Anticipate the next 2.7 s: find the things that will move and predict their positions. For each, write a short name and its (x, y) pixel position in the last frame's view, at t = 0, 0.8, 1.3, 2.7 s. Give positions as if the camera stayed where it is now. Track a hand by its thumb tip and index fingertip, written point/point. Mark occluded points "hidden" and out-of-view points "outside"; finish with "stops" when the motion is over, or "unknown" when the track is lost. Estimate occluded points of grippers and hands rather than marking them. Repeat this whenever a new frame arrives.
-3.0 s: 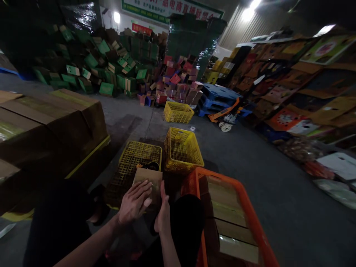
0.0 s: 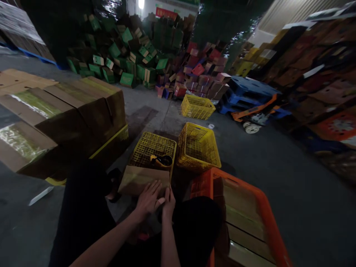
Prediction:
left hand: (163, 199)/(163, 184) (136, 187)/(133, 174) (133, 185)/(131, 172) (129, 184)/(129, 172)
right hand: (168, 188)/(168, 183) (169, 188)/(169, 184) (161, 188)/(167, 181) (154, 184)/(157, 174)

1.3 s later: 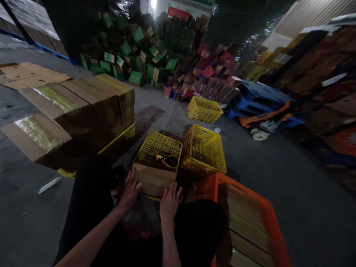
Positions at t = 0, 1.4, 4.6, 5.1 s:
small taped brown cardboard box: (154, 182) (152, 181) (167, 185) (167, 185)
left hand: (140, 183)/(138, 171) (136, 182)/(136, 171) (179, 210)/(179, 186) (160, 201)/(163, 182)
right hand: (167, 190)/(173, 182) (160, 184)/(163, 175) unknown

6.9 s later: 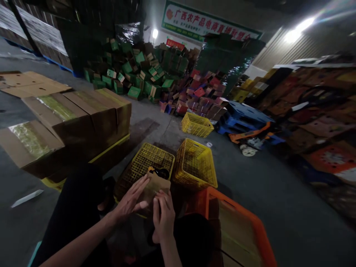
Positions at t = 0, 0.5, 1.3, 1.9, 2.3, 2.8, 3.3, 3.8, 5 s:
small taped brown cardboard box: (155, 193) (154, 189) (154, 193) (154, 193) (155, 193) (152, 197) (142, 193) (146, 195) (150, 196)
left hand: (147, 203)/(150, 181) (146, 200)/(149, 182) (146, 200)/(150, 185) (155, 207)/(161, 191) (145, 203)/(146, 185) (149, 222)/(143, 192) (158, 225)/(159, 198) (167, 222)/(168, 201) (135, 197)/(136, 184)
right hand: (156, 201)/(153, 196) (147, 197)/(149, 182) (161, 199)/(168, 187) (162, 197)/(167, 186) (164, 199)/(169, 188) (166, 202)/(173, 191) unknown

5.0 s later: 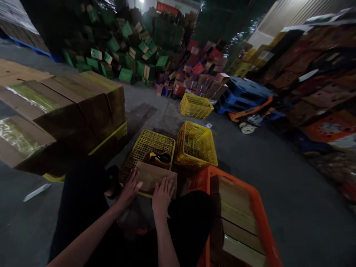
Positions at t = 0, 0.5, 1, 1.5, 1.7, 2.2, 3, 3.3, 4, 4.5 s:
small taped brown cardboard box: (155, 180) (154, 181) (154, 182) (156, 180) (155, 176) (152, 172) (152, 174) (152, 174) (152, 172) (148, 171)
left hand: (140, 183)/(140, 171) (130, 175)/(136, 169) (135, 178)/(138, 170) (137, 179)/(137, 170) (137, 175)/(137, 168) (136, 174)/(135, 163) (141, 174)/(141, 164) (140, 174)/(142, 166) (140, 176)/(141, 165) (159, 184)/(162, 173)
right hand: (157, 184)/(164, 177) (134, 180)/(136, 169) (140, 183)/(141, 172) (171, 186)/(174, 179) (167, 182)/(172, 176) (160, 178)/(168, 171) (155, 175)/(161, 170) (148, 176)/(152, 168) (163, 178)/(168, 169) unknown

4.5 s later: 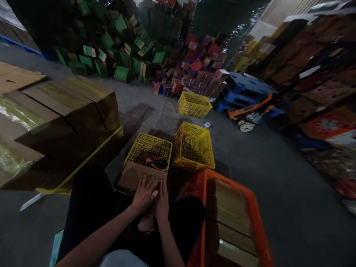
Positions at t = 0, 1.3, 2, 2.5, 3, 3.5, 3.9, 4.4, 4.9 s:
left hand: (153, 193)/(156, 182) (132, 179)/(131, 167) (130, 179)/(132, 169) (131, 179)/(134, 170) (130, 180)/(132, 169) (137, 181)/(134, 169) (157, 189)/(159, 178) (156, 192)/(157, 177) (133, 185)/(132, 172)

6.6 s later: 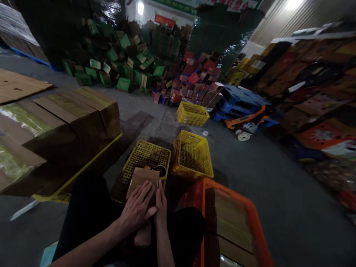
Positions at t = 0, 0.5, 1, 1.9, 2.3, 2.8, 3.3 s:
left hand: (156, 207)/(155, 187) (156, 210)/(157, 185) (150, 199)/(150, 175) (145, 200)/(147, 181) (144, 197)/(147, 181) stops
right hand: (158, 189)/(159, 180) (161, 187)/(161, 180) (160, 189)/(161, 181) (160, 197)/(158, 191) (160, 191)/(158, 184) (153, 193)/(154, 183) (147, 196)/(144, 186)

